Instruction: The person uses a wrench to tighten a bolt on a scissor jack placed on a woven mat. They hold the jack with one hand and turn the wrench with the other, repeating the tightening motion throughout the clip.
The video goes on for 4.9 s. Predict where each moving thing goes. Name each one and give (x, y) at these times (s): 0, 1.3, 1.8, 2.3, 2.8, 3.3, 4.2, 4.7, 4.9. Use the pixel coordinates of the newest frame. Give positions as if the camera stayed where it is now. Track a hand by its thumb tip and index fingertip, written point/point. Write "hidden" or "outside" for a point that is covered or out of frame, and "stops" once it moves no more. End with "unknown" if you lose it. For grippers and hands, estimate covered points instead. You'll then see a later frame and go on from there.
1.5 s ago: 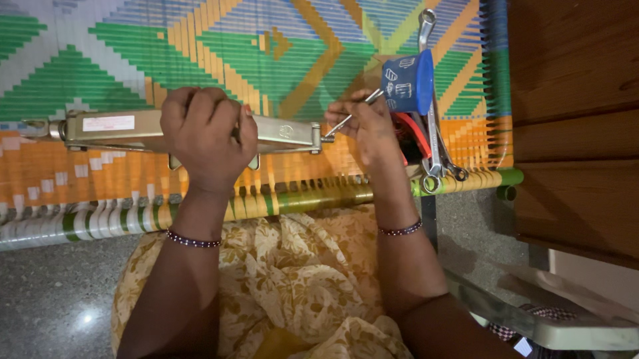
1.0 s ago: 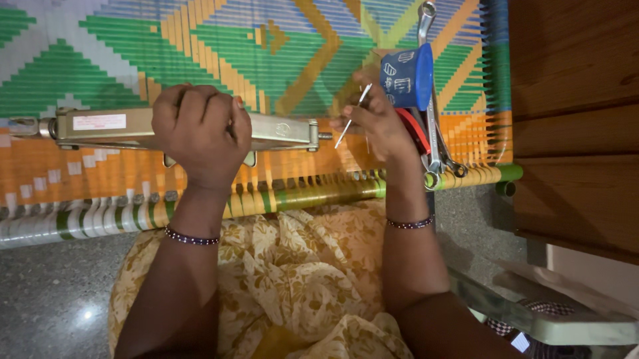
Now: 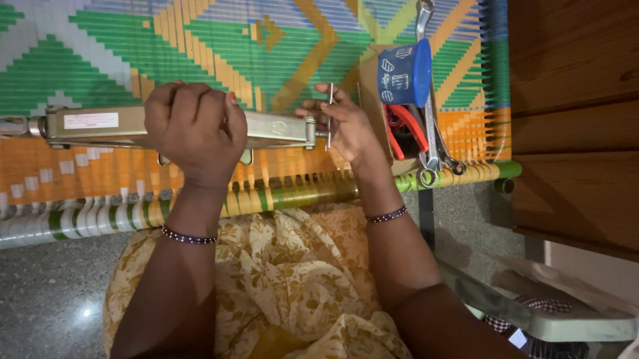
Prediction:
small flat silver wrench: (330, 117) (334, 132) (334, 127) (341, 97) (338, 109) (333, 113) (329, 112) stops
left hand: (223, 97)/(220, 99) (207, 85)/(206, 88) (218, 92)/(215, 94) stops
right hand: (322, 100)/(317, 86) (322, 103)/(308, 114) (326, 106)/(323, 98) (337, 102)/(358, 43) (334, 91)/(345, 58) (327, 95)/(324, 66) (320, 95)/(319, 66) (324, 101)/(325, 67) (329, 109)/(322, 82)

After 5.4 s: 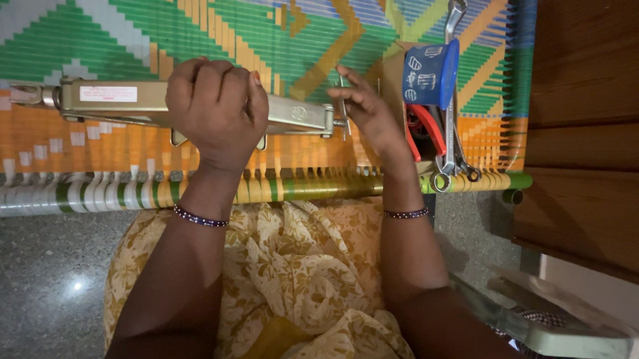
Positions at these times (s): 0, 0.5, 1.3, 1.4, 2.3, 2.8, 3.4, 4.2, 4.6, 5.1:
small flat silver wrench: (343, 106) (345, 106) (349, 113) (347, 113) (341, 140) (346, 130) (342, 132) (356, 111) (347, 114) (344, 115)
left hand: (247, 75)/(243, 75) (246, 75)/(244, 76) (247, 76)/(245, 74) (248, 76)/(244, 74) (238, 70)/(236, 67) (242, 70)/(238, 69) (241, 71)/(236, 72) (242, 69)/(238, 70) (241, 70)/(237, 73) (230, 67)/(229, 67)
right hand: (344, 107)/(331, 94) (343, 103)/(331, 88) (343, 106)/(344, 71) (343, 105)/(345, 72) (340, 155)/(328, 155) (352, 142)/(339, 144) (333, 140)/(329, 121) (366, 99)/(364, 104) (355, 101)/(348, 96) (342, 127)/(331, 104)

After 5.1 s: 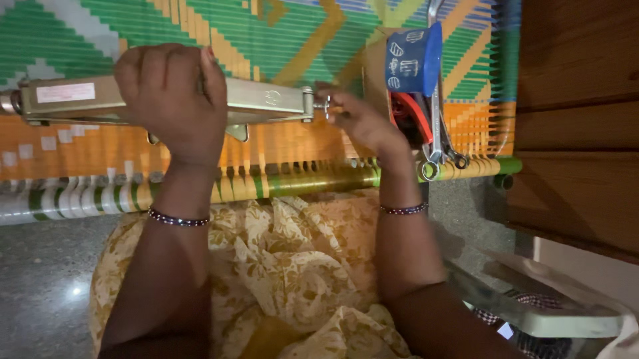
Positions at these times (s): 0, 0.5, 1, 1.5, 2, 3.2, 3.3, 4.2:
small flat silver wrench: (327, 107) (326, 121) (330, 79) (326, 102) (324, 121) (327, 92) (331, 80) (322, 102)
left hand: (200, 59)/(198, 60) (205, 61)/(202, 58) (209, 62)/(207, 62) (203, 60)/(201, 59) (201, 59)/(199, 58) (210, 63)/(208, 62) (212, 64)/(208, 62) (201, 57)/(198, 60)
right hand: (325, 119)/(314, 96) (323, 108)/(324, 97) (351, 85)/(344, 46) (331, 96)/(325, 72) (330, 102)/(325, 95) (322, 109)/(318, 92) (326, 90)/(320, 82) (330, 99)/(320, 94)

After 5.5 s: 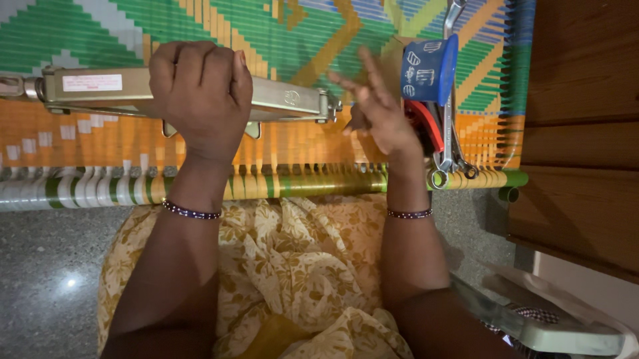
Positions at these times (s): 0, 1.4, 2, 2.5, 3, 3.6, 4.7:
small flat silver wrench: (345, 104) (342, 114) (340, 107) (336, 107) (342, 88) (334, 110) (334, 101)
left hand: (231, 59)/(228, 62) (227, 58)/(225, 55) (229, 61)/(227, 61) (230, 62)/(226, 60) (233, 63)/(229, 63) (229, 63)/(229, 61) (220, 56)/(217, 52)
right hand: (357, 90)/(361, 50) (363, 94)/(342, 74) (343, 121)/(333, 89) (342, 122)/(328, 99) (336, 94)/(335, 79) (332, 117)/(324, 89) (329, 111)/(328, 91)

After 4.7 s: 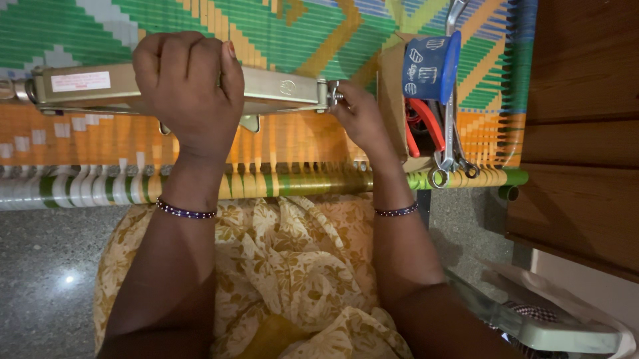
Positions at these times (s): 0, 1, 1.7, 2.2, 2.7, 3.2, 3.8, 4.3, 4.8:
small flat silver wrench: (334, 97) (338, 108) (336, 116) (338, 107) (342, 77) (339, 91) (333, 114) (327, 129) (328, 130)
left hand: (219, 49)/(216, 45) (228, 53)/(226, 53) (231, 54)/(227, 55) (231, 54)/(229, 54) (232, 56)/(230, 57) (235, 62)/(233, 62) (221, 49)/(220, 54) (223, 48)/(219, 49) (227, 53)/(225, 53)
right hand: (330, 106)/(329, 86) (351, 89)/(346, 60) (336, 132)/(329, 112) (331, 127)/(324, 99) (342, 85)/(335, 67) (339, 76)/(343, 62) (321, 133)/(323, 100) (320, 135)/(332, 91) (318, 131)/(326, 97)

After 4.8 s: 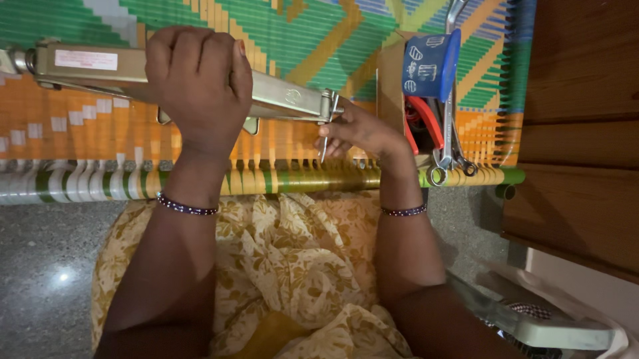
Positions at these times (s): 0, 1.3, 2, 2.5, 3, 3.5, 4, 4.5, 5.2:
olive-gold metal scissor jack: (180, 81) (181, 81) (184, 81) (189, 76) (190, 76) (197, 77) (184, 79) (175, 80) (173, 76)
small flat silver wrench: (329, 129) (333, 118) (335, 113) (335, 110) (336, 110) (344, 107) (333, 105) (330, 107) (328, 109)
left hand: (230, 49)/(228, 49) (238, 47)/(234, 47) (242, 51)/(236, 47) (297, 98)/(279, 46) (298, 99)/(287, 55) (299, 90)/(289, 56) (301, 100)/(287, 58) (302, 105)/(284, 63) (305, 106)/(287, 64)
right hand: (319, 129)/(326, 95) (322, 118)/(323, 112) (320, 114)/(324, 107) (316, 117)/(316, 117) (335, 97)/(319, 112) (342, 85)/(329, 120) (321, 130)/(318, 133) (317, 130)/(311, 135) (309, 133)/(311, 137)

